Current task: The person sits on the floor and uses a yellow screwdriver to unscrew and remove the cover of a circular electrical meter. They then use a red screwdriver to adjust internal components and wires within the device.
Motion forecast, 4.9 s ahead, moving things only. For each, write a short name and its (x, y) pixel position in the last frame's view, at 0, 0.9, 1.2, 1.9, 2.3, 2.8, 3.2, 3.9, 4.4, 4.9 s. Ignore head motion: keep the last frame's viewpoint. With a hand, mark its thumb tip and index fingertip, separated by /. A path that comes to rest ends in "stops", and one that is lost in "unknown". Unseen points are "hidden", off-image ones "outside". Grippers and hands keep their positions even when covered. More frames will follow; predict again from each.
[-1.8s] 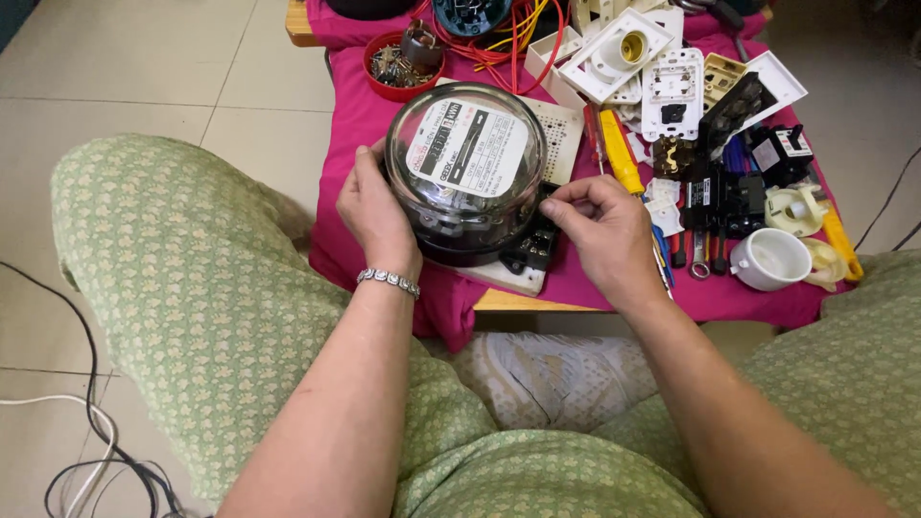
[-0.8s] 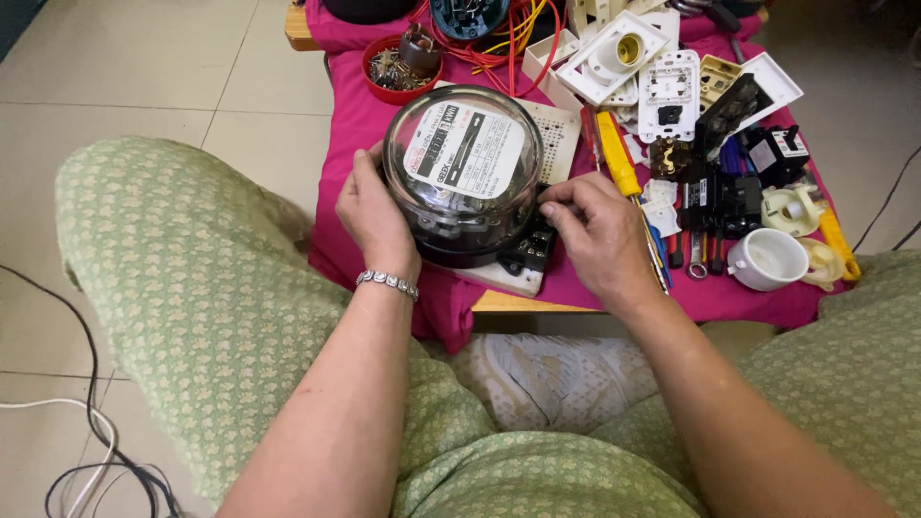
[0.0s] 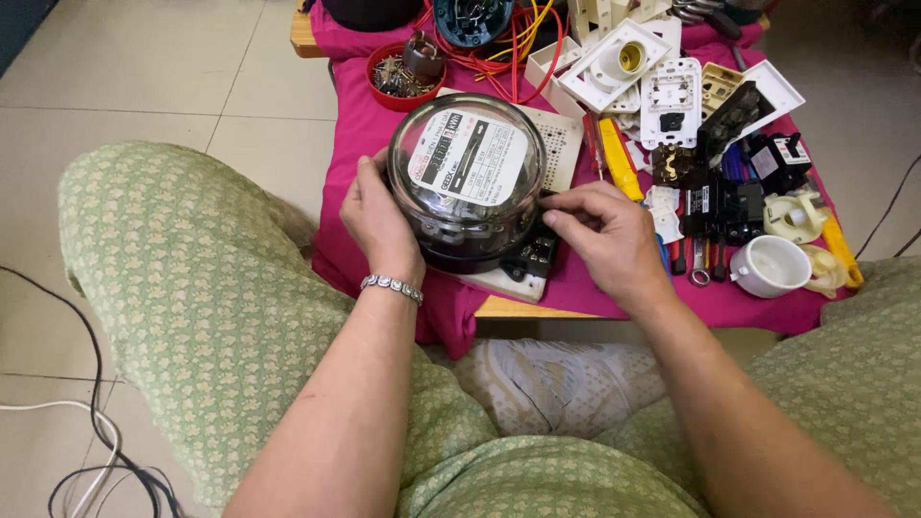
left hand: (367, 159)/(390, 148) (370, 158)/(389, 148) (366, 167)/(366, 154) (375, 163)/(377, 154) (392, 160)/(392, 151) (394, 160)/(393, 153) (392, 158)/(390, 152) (377, 172)/(387, 162) (399, 190)/(399, 165) (386, 185)/(386, 168)
right hand: (550, 220)/(548, 208) (552, 217)/(551, 209) (558, 213)/(555, 201) (554, 214)/(553, 205) (580, 197)/(565, 191) (581, 200)/(570, 194) (558, 218)/(554, 203) (558, 219)/(554, 206) (560, 216)/(557, 205) (564, 216)/(559, 203)

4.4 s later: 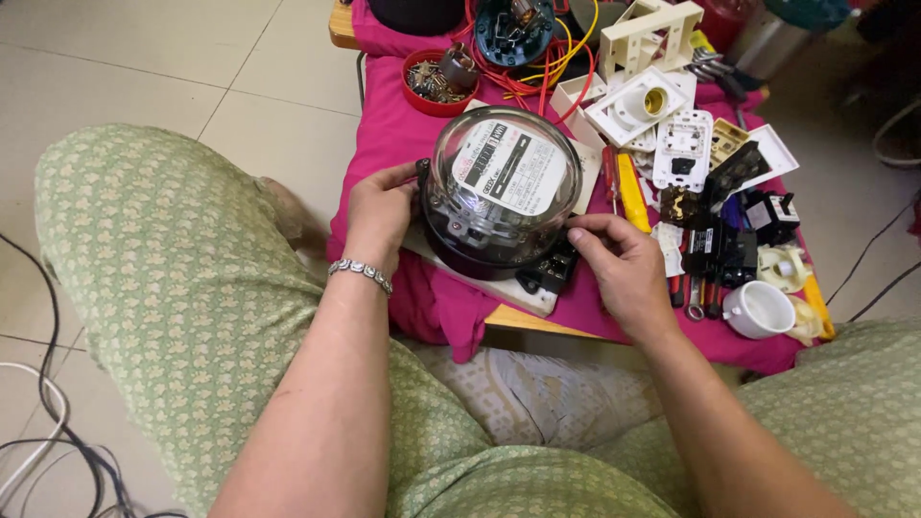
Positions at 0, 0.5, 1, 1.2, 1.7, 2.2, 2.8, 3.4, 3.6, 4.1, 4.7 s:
long red-handled screwdriver: (613, 199) (613, 199) (613, 199) (613, 199) (614, 226) (664, 177) (675, 137) (658, 139) (654, 138) (647, 130) (672, 131)
left hand: (419, 190)/(421, 166) (408, 184)/(409, 167) (422, 165)/(423, 158) (423, 167)/(425, 159) (416, 166)/(421, 162) (418, 165)/(425, 156) (417, 165)/(421, 154) (522, 137)/(534, 103) (586, 153)/(613, 117) (614, 207)/(605, 185) (620, 200)/(615, 189)
right hand: (575, 238)/(572, 227) (579, 238)/(575, 225) (576, 244)/(575, 227) (587, 239)/(584, 222) (612, 236)/(622, 237) (661, 182)/(651, 184) (661, 155)/(653, 149) (645, 159)/(637, 149) (635, 167)/(638, 167) (627, 170)/(636, 168) (752, 46)/outside

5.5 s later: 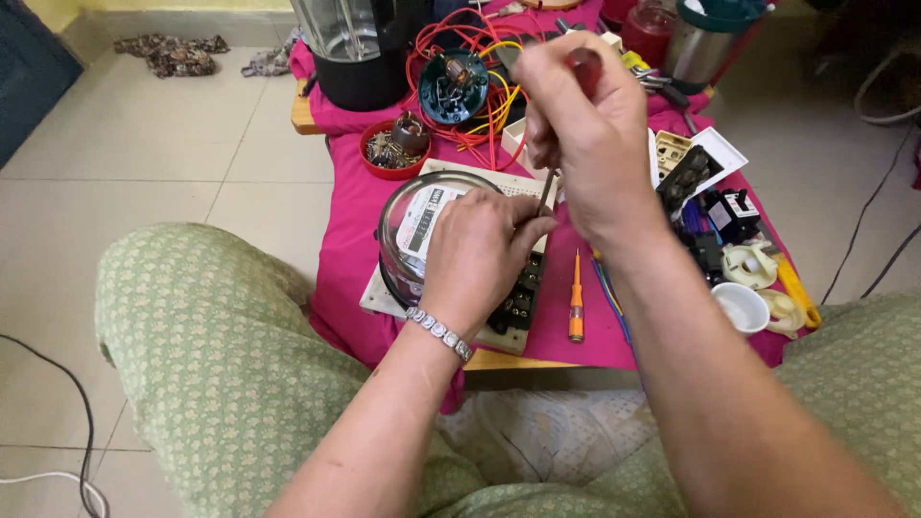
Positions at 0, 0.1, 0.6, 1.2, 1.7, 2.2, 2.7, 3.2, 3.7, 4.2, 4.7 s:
long red-handled screwdriver: (557, 155) (558, 154) (554, 161) (569, 135) (598, 108) (559, 128) (567, 131) (555, 135) (564, 138) (560, 136) (564, 113)
left hand: (546, 225)/(537, 221) (545, 222)/(538, 220) (542, 231)/(543, 226) (552, 209)/(551, 200) (555, 208)/(558, 195) (552, 231)/(542, 215) (544, 221)/(556, 169) (543, 224)/(535, 162) (541, 235)/(548, 218) (536, 237)/(555, 225) (529, 233)/(531, 234)
right hand: (535, 66)/(531, 75) (537, 95)/(512, 28) (508, 113)/(496, 69) (520, 121)/(543, 122) (551, 49)/(531, 78) (501, 81)/(477, 96) (515, 88)/(470, 110) (505, 114)/(461, 109) (514, 119)/(464, 41) (498, 127)/(461, 49) (514, 36)/(489, 86)

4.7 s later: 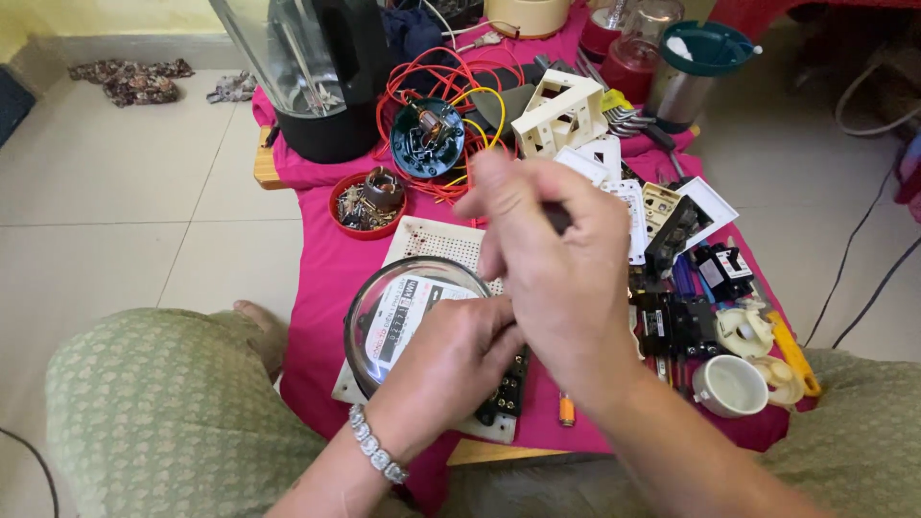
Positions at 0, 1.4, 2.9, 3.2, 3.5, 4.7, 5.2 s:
long red-handled screwdriver: (553, 226) (525, 272) (540, 244) (523, 266) (547, 239) hidden hidden
left hand: (519, 340)/(521, 338) (520, 336)/(516, 289) (511, 343)/(504, 350) (513, 340)/(497, 345) (510, 343)/(503, 349) (533, 353)/(555, 277) (346, 261)/(362, 276)
right hand: (490, 171)/(465, 215) (460, 236)/(408, 242) (474, 189)/(459, 239) (448, 254)/(400, 264) (484, 185)/(462, 219) (583, 78)/(579, 83) (532, 335)/(528, 330)

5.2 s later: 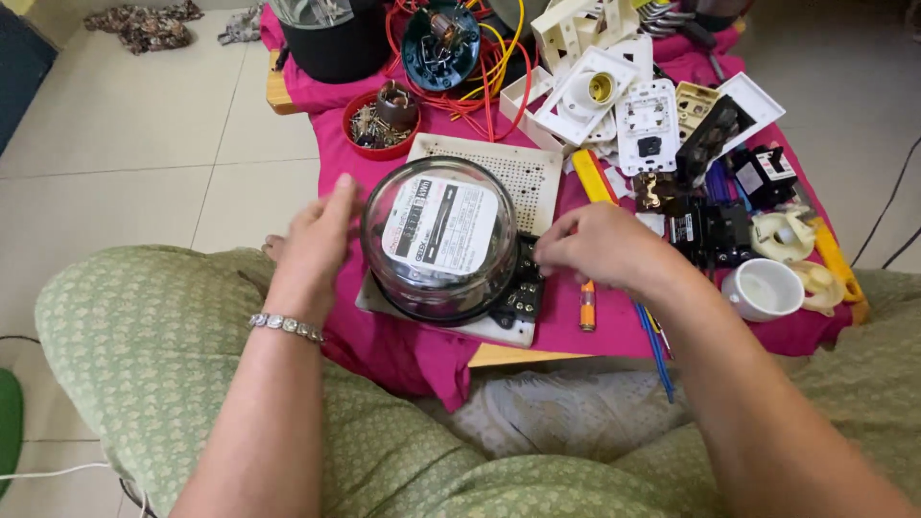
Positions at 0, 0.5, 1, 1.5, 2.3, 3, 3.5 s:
round electric meter with glass cover: (440, 240) (437, 243) (437, 244) (445, 241) (478, 231) (483, 234) (466, 244)
long red-handled screwdriver: hidden hidden hidden hidden hidden (490, 203) (454, 152)
white perforated mounting board: (518, 180) (514, 179) (516, 180) (518, 179) (429, 163) (400, 175) (400, 175)
left hand: (348, 181)/(367, 202) (363, 215)/(373, 216) (364, 206)/(369, 224) (364, 211)/(368, 250) (377, 229)/(390, 244) (395, 238)/(400, 243) (377, 249)/(379, 234)
right hand: (543, 258)/(539, 255) (525, 266)/(527, 271) (548, 255)/(565, 255) (543, 260)/(550, 282) (562, 221)/(565, 214) (471, 105)/(467, 100) (483, 41)/(495, 37)

